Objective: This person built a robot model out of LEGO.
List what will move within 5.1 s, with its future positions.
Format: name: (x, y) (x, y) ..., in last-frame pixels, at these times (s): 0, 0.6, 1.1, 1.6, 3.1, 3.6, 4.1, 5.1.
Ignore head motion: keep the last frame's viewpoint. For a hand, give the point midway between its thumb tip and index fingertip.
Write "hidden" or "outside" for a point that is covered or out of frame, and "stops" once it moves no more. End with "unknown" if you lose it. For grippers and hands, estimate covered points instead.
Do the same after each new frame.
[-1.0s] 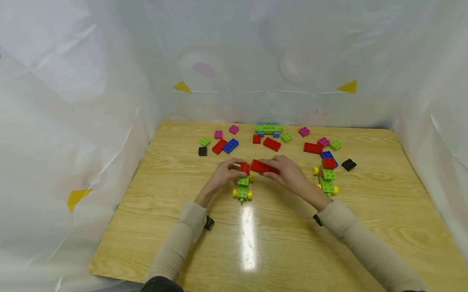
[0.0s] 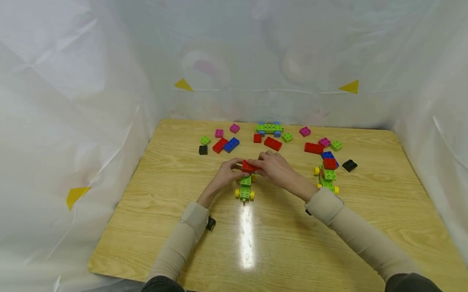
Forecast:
long red LEGO beam: (254, 166) (253, 166) (253, 166) (259, 167) (264, 167) (265, 166) (270, 167) (274, 168)
green LEGO car with yellow wheels and red top: (246, 184) (246, 184) (246, 184) (246, 185) (247, 185) (249, 184) (252, 184) (257, 185)
green LEGO car with yellow wheels and red top: (328, 177) (328, 177) (328, 177) (328, 177) (303, 186) (292, 187) (289, 186) (287, 187)
left hand: (250, 168) (251, 168) (251, 167) (251, 168) (251, 166) (253, 166) (256, 166) (260, 167)
right hand: (253, 167) (253, 168) (253, 168) (263, 163) (303, 172) (293, 170) (291, 167) (289, 169)

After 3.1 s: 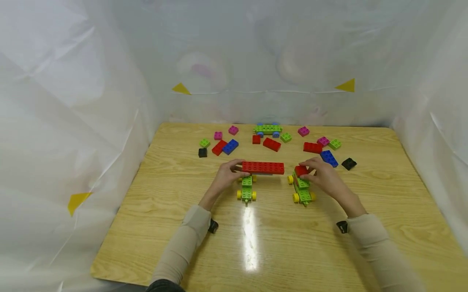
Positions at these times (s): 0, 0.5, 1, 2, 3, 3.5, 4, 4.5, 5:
long red LEGO beam: (263, 168) (264, 167) (269, 168) (273, 169) stops
green LEGO car with yellow wheels and red top: (302, 186) (292, 187) (289, 186) stops
left hand: (250, 167) (252, 167) (255, 167) (259, 167) stops
right hand: (302, 171) (292, 170) (290, 167) (288, 169) stops

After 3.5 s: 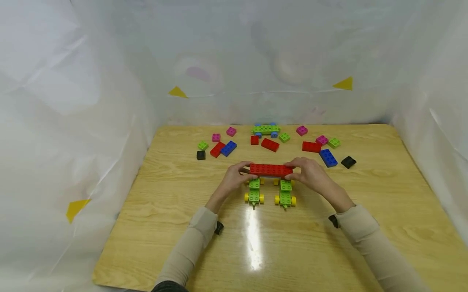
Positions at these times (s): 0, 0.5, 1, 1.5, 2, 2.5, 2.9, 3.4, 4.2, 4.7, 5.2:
black square LEGO brick: (349, 162) (349, 162) (349, 162) (349, 162) (349, 162) (349, 161) (350, 161) (327, 153) (294, 167) stops

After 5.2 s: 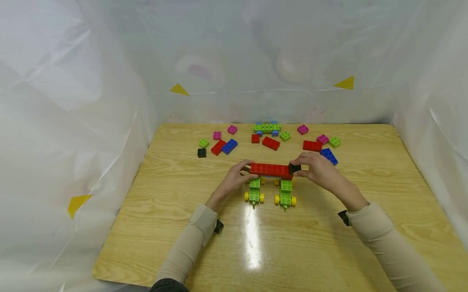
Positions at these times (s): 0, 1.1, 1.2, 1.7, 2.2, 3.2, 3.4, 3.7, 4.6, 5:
black square LEGO brick: (202, 152) (202, 152) (202, 152) (202, 152) (202, 152) (213, 153) (222, 152) (237, 154) (254, 165) (256, 166)
left hand: (259, 170) (260, 170) (260, 170) (241, 159) (207, 151) (218, 153) (227, 152) (242, 154) (261, 165) (262, 166)
right hand: (295, 170) (286, 170) (284, 171) (284, 172) (286, 172) stops

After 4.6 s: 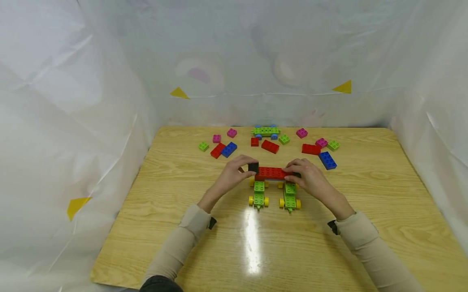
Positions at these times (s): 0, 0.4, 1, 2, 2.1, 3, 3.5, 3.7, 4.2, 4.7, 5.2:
left hand: (259, 168) (261, 169) (261, 170) (261, 172) (262, 172) (262, 172) (262, 171) (262, 170) (260, 167) (213, 143) (210, 144)

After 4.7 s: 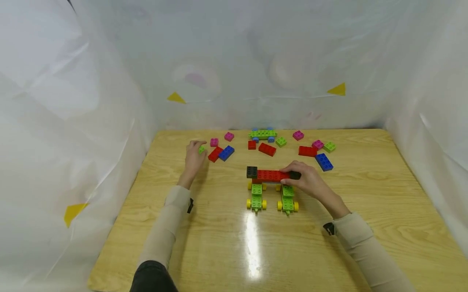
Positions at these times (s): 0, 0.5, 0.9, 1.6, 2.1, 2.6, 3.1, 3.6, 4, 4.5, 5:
lime green square LEGO brick: (202, 149) (204, 149) (203, 150) (226, 142) (252, 153) (264, 169) (267, 173) stops
left hand: (210, 146) (207, 148) (206, 150) (231, 141) (258, 153) (270, 169) (272, 174) stops

